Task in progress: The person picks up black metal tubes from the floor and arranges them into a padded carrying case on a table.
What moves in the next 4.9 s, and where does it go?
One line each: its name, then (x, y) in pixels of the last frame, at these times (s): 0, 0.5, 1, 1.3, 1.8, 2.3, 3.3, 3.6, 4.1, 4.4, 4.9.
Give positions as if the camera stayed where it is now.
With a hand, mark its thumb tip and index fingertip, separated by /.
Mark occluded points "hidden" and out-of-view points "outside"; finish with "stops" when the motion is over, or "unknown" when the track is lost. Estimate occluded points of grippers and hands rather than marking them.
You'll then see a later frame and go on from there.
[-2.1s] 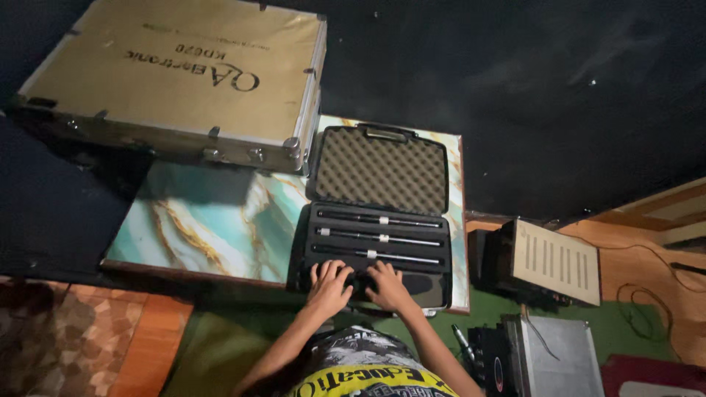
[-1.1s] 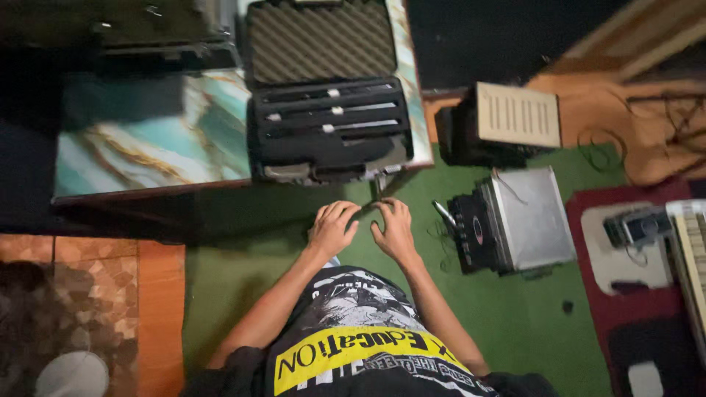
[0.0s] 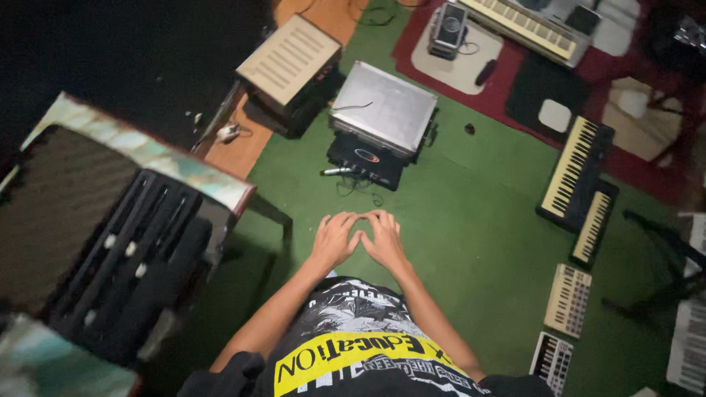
left hand: (359, 234)/(358, 215) (396, 241)/(401, 224) (425, 244)/(432, 229) (418, 257)/(426, 242) (417, 259)/(424, 244) (449, 219)/(455, 205) (599, 70)/(617, 43) (624, 52)/(641, 24) (644, 17)/outside (653, 1)/outside outside
right hand: (361, 234)/(362, 217) (405, 244)/(414, 228) (435, 245)/(446, 231) (421, 259)/(433, 245) (422, 261)/(432, 249) (463, 222)/(475, 213) (617, 65)/(631, 55) (630, 53)/(645, 41) (656, 11)/(670, 1) outside outside

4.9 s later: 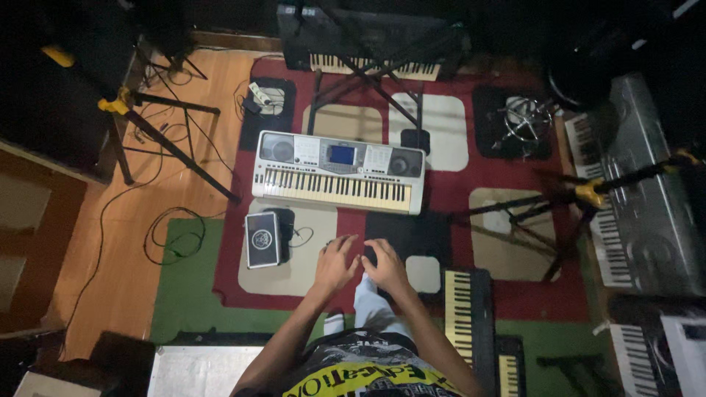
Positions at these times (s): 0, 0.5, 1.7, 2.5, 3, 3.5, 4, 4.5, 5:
black foam microphone windscreen: (323, 243) (323, 243) (323, 243) (319, 232) (326, 233) (326, 232) (329, 236) (330, 237) (338, 232)
left hand: (358, 258)/(355, 234) (347, 221)/(342, 203) (333, 235)/(327, 229) (328, 239)/(322, 233) (336, 242)/(329, 235) (336, 240)/(328, 234) (333, 237)/(330, 234) (332, 236)/(330, 231) (341, 229)/(339, 224)
right hand: (363, 257)/(367, 241) (354, 216)/(356, 204) (341, 232)/(342, 227) (334, 241)/(331, 237) (330, 248)/(329, 244) (334, 255)/(334, 249) (338, 245)/(336, 239) (338, 239)/(341, 236) (343, 234)/(346, 220)

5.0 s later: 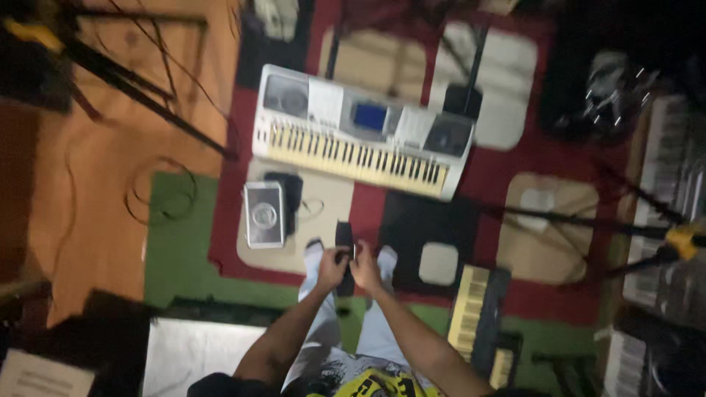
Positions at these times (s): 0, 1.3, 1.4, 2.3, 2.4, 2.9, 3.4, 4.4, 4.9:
black foam microphone windscreen: (344, 257) (342, 275) (329, 294) outside outside outside outside outside outside
small metal jack adapter: (355, 251) (370, 251) (352, 263) outside outside outside hidden hidden hidden
left hand: (350, 254)/(348, 245) (349, 279)/(320, 265) (334, 295)/(304, 286) outside outside outside outside outside outside
right hand: (351, 258)/(359, 238) (368, 256)/(358, 242) (351, 268)/(340, 256) outside outside outside outside outside outside

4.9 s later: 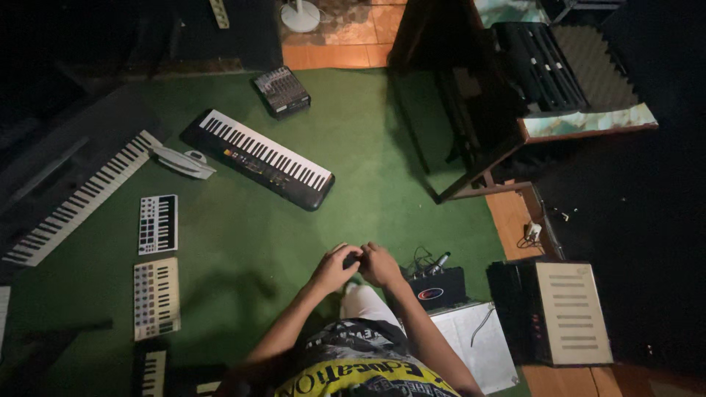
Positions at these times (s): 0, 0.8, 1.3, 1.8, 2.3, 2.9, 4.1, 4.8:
black foam microphone windscreen: (352, 260) (383, 178) (382, 140) (386, 92) (410, 60) (483, 8) outside (547, 5)
left hand: (358, 263)/(358, 250) (381, 188)/(391, 157) (379, 147)/(385, 125) (383, 97)/(393, 78) (407, 59)/(419, 43) (478, 15)/(491, 1) outside (540, 4)/outside
right hand: (360, 267)/(362, 255) (382, 184)/(380, 169) (384, 147)/(382, 137) (386, 99)/(388, 93) (409, 68)/(412, 66) (484, 10)/(485, 8) outside (544, 17)/(559, 11)

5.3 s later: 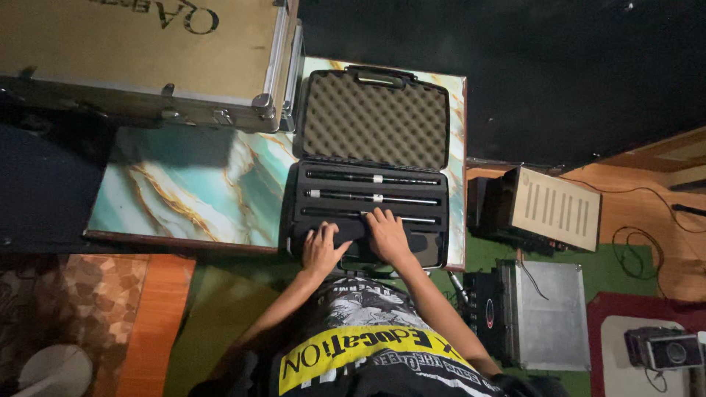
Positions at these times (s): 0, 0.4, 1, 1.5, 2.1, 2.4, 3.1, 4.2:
left hand: (349, 243)/(336, 230) (354, 242)/(347, 232) (355, 244)/(349, 233) (350, 241)/(346, 229) (355, 251)/(354, 241) (357, 256)/(358, 243) (355, 255)/(351, 240) (363, 245)/(360, 234)
right hand: (375, 237)/(368, 217) (373, 241)/(364, 221) (366, 252)/(367, 232) (365, 259)/(369, 247) (368, 248)/(370, 244) (368, 253)/(362, 240) (374, 252)/(362, 240) (367, 245)/(374, 230)

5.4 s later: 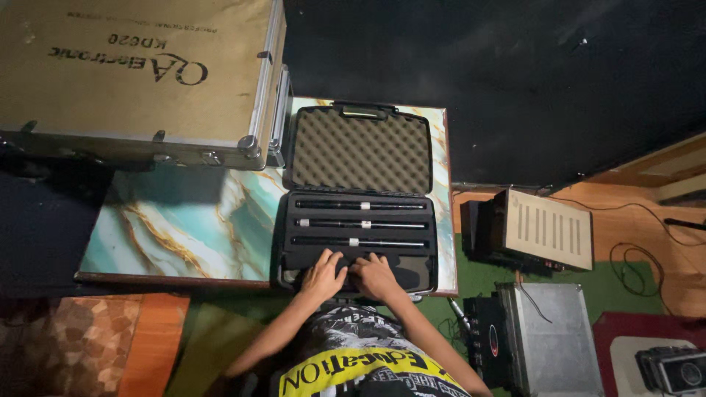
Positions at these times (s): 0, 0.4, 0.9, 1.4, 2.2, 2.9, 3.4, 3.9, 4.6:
left hand: (345, 268)/(340, 254) (347, 275)/(343, 254) (342, 275)/(341, 255) (341, 272)/(337, 253) (341, 275)/(335, 263) (334, 268)/(333, 259) (349, 271)/(346, 242) (350, 274)/(344, 245) (339, 244)/(335, 222)
right hand: (358, 282)/(353, 271) (351, 277)/(357, 264) (350, 273)/(357, 263) (350, 274)/(352, 265) (347, 266)/(346, 260) (362, 266)/(353, 260) (352, 266)/(354, 244) (351, 270)/(352, 245) (358, 246)/(367, 218)

